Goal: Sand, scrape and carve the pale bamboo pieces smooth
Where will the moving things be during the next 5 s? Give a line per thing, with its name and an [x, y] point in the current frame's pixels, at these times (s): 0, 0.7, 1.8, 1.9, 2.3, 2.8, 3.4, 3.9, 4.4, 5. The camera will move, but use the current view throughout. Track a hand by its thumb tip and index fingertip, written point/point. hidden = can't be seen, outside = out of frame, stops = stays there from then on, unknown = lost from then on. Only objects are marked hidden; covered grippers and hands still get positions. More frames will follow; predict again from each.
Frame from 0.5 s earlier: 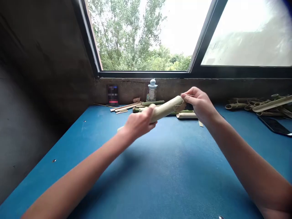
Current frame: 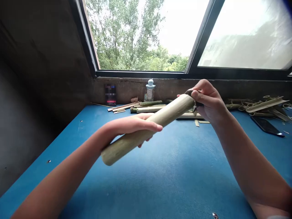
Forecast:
wide pale bamboo piece: [148, 128] [142, 139] [142, 138] [142, 138] [143, 140] [142, 139] [140, 136] stops
worn dark sandpaper sheet: [193, 99] [161, 120] [158, 116] [158, 116] [139, 137] [149, 123] [146, 136] [147, 133] [143, 132] [143, 126]
left hand: [165, 131]/[159, 129] [148, 144]/[150, 137] [141, 174]/[136, 181] [141, 175]/[136, 181] [142, 180]/[139, 188] unknown
right hand: [190, 94]/[194, 94] [160, 125]/[157, 119] [156, 119]/[151, 114] [158, 116]/[153, 116] [143, 148]/[135, 146] [144, 138]/[137, 135] [147, 121]/[140, 129] [147, 124]/[150, 130] [145, 132]/[143, 130] [148, 121]/[145, 121]

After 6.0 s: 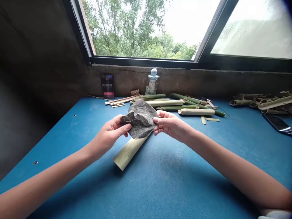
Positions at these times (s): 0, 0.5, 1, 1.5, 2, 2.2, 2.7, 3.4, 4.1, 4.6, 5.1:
wide pale bamboo piece: [138, 139] [138, 139] [142, 140] [141, 140] [142, 139] [142, 139] [142, 140] [144, 140] stops
worn dark sandpaper sheet: [141, 120] [165, 99] [156, 117] [146, 125] [135, 141] [149, 120] [144, 122] [138, 134] [158, 108] [151, 114] [145, 120]
left hand: [134, 125]/[133, 126] [134, 131]/[132, 127] [138, 171]/[140, 174] [140, 172]/[140, 177] [142, 177]/[140, 177] [141, 176]/[142, 177] [142, 176]/[142, 177] [143, 178]/[145, 177] [143, 180]/[144, 178] [142, 178]/[141, 180] [142, 178]/[141, 181]
right hand: [152, 121]/[154, 122] [165, 106]/[161, 98] [151, 127]/[143, 123] [148, 133]/[139, 128] [141, 148]/[130, 147] [152, 124]/[146, 123] [149, 127]/[144, 127] [142, 135]/[139, 138] [160, 110]/[155, 107] [150, 126]/[143, 126] [149, 129]/[140, 128]

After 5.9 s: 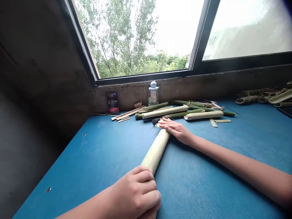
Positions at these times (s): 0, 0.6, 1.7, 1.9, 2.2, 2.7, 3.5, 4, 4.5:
wide pale bamboo piece: [156, 152] [156, 154] [156, 150] [156, 148] [150, 145] [150, 123] [191, 72] [184, 76] [141, 86]
worn dark sandpaper sheet: [160, 122] [162, 124] [160, 123] [160, 121] [161, 120] [177, 111] [228, 81] [234, 75] [213, 94]
left hand: [160, 203]/[157, 205] [159, 207]/[159, 210] [160, 195]/[160, 197] [158, 190]/[161, 192] [145, 166]/[146, 150] [128, 135]/[134, 124] [149, 36]/[150, 62] [156, 67]/[155, 79] [112, 68]/[118, 74]
right hand: [164, 129]/[157, 127] [160, 138]/[151, 136] [160, 127]/[155, 132] [161, 122]/[158, 127] [163, 119]/[159, 124] [187, 97]/[172, 100] [262, 54]/[233, 66] [277, 56]/[246, 61] [226, 83]/[216, 82]

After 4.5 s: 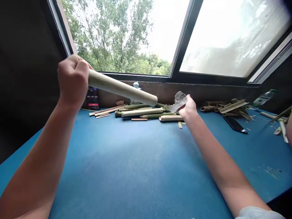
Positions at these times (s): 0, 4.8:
wide pale bamboo piece: [116, 87] [128, 92]
worn dark sandpaper sheet: [179, 102] [163, 107]
left hand: [86, 66]/[92, 73] [107, 77]/[109, 89]
right hand: [188, 95]/[181, 93] [162, 100]/[157, 106]

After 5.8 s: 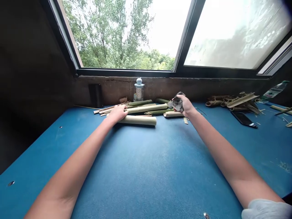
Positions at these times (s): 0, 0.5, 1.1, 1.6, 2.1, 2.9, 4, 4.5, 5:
worn dark sandpaper sheet: [180, 102] [155, 114] [140, 127] [140, 127] [141, 127] [142, 126] [154, 120] [194, 78] [185, 87]
long pale bamboo piece: [146, 108] [144, 109] [145, 107] [145, 107] [145, 107] [143, 105] [150, 105] [154, 89] [155, 94]
left hand: [128, 112]/[127, 109] [126, 111]/[123, 112] [95, 100]/[93, 94] [91, 96]/[88, 89] [130, 113]/[127, 110] [132, 108]/[128, 108] [154, 122]/[149, 119] [137, 110]/[129, 108] [135, 105]/[134, 103]

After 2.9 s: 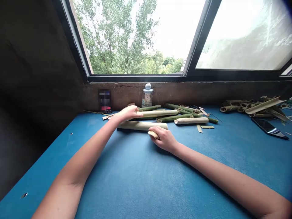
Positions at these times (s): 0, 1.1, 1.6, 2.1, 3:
worn dark sandpaper sheet: [153, 134] [166, 128] [221, 87] [206, 96] [198, 101]
long pale bamboo piece: [155, 113] [168, 117] [180, 103] [175, 106] [169, 110]
left hand: [143, 115]/[138, 114] [172, 134]/[164, 130] [154, 122]/[145, 120] [149, 115]/[148, 112] [149, 119]/[148, 115]
right hand: [151, 136]/[148, 133] [163, 116]/[160, 116] [236, 71]/[215, 76] [214, 75]/[202, 92] [195, 86]/[203, 100]

